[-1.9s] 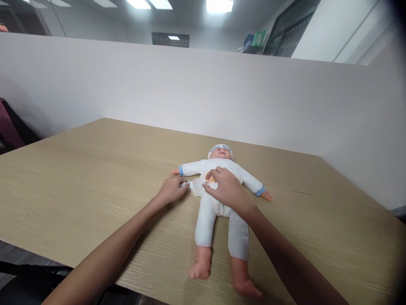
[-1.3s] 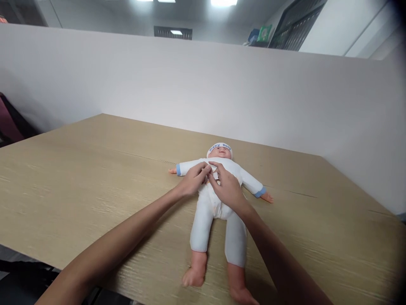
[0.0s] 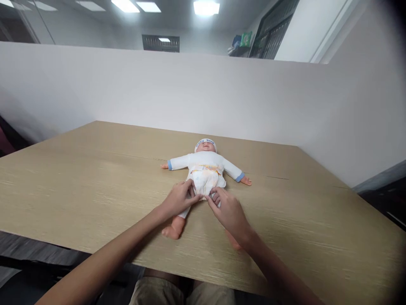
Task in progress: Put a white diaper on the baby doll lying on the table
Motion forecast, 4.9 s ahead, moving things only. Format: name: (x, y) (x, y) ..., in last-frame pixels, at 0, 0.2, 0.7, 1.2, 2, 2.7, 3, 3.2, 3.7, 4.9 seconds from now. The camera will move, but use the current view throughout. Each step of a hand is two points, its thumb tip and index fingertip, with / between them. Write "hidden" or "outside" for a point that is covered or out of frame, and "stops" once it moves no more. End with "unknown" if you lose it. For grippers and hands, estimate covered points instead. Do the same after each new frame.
left hand: (203, 195)/(194, 193) (203, 195)/(193, 196) (201, 194)/(196, 195) (201, 193)/(193, 194) (201, 191)/(200, 189) (202, 192)/(202, 190) (199, 188)/(202, 184) (200, 189)/(201, 186) (198, 184)/(200, 187) (189, 164)/(186, 158)
right hand: (209, 196)/(210, 197) (209, 199)/(209, 199) (209, 201)/(207, 197) (209, 201)/(208, 198) (209, 202)/(207, 197) (212, 196)/(214, 196) (208, 192)/(210, 199) (208, 193)/(210, 198) (208, 192)/(207, 195) (224, 168)/(225, 165)

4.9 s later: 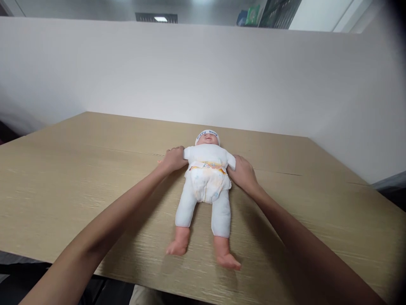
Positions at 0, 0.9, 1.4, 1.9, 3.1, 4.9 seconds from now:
baby doll in white outfit: (207, 172) outside outside outside outside outside
white diaper with orange print: (207, 182) (214, 293) outside outside outside outside
right hand: (229, 164)/(229, 160) outside outside outside outside outside

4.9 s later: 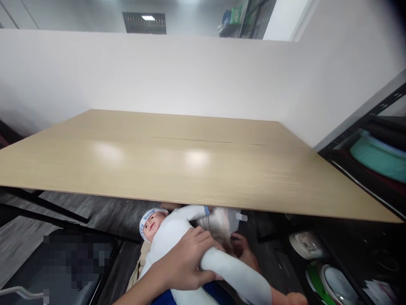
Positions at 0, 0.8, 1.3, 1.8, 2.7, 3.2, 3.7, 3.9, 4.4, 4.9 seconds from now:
baby doll in white outfit: (184, 258) (184, 258) (183, 257) (181, 257) (178, 262) (174, 268) (186, 269) (198, 249) (203, 208) (206, 205)
white diaper with orange print: (221, 227) hidden hidden (212, 234) (212, 234) (212, 234) hidden hidden hidden hidden
left hand: (221, 282)/(225, 256) (219, 291)/(225, 263) (220, 288)/(224, 263) (219, 288)/(223, 261) (216, 300)/(218, 270) (213, 281)/(224, 284) (142, 274)/(120, 260) (155, 222)/(143, 203) (177, 183)/(175, 168) (174, 187)/(173, 171)

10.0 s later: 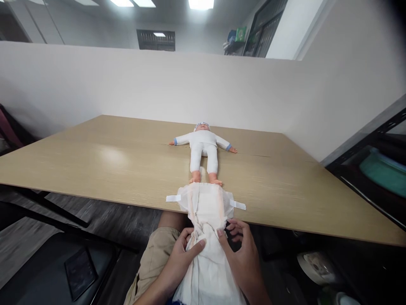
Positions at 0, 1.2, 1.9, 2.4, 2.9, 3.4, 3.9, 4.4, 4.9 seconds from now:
baby doll in white outfit: (203, 145) (203, 145) (204, 140) (202, 135) (202, 135) (203, 139) (202, 145) stops
white diaper with orange print: (206, 237) (205, 214) (204, 200) (203, 179) (202, 165) stops
left hand: (206, 239)/(201, 234) (192, 174)/(213, 167) (218, 154)/(224, 149) (219, 129)/(220, 124) (216, 129)/(218, 123) (217, 149)/(218, 141) (182, 171)/(192, 164) (176, 172)/(193, 167) (190, 169)/(194, 167)
right hand: (221, 229)/(229, 223) (196, 203)/(197, 186) (195, 197)/(195, 180) (193, 159)/(194, 150) (199, 149)/(196, 148) (210, 151)/(213, 137) (224, 172)/(213, 168) stops

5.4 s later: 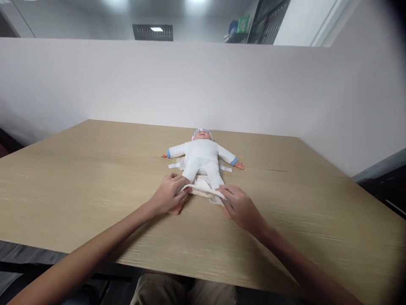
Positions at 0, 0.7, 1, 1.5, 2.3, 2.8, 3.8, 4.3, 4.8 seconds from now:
baby doll in white outfit: (202, 159) (203, 158) (202, 170) (201, 174) stops
white diaper with orange print: (202, 185) (203, 165) (202, 178) (203, 181) stops
left hand: (190, 189)/(190, 189) (196, 146)/(194, 156) (192, 158)/(192, 168) (190, 156)/(190, 155) (223, 180)/(218, 167) (219, 179)/(219, 161) (173, 178)/(165, 182) (187, 160)/(179, 170) (190, 160)/(188, 162)
right hand: (223, 196)/(214, 194) (213, 151)/(210, 156) (215, 164)/(211, 168) (231, 181)/(235, 182) (231, 170)/(235, 178) (217, 175)/(212, 169) (186, 172)/(187, 172) (184, 172)/(185, 158) (192, 163)/(189, 156)

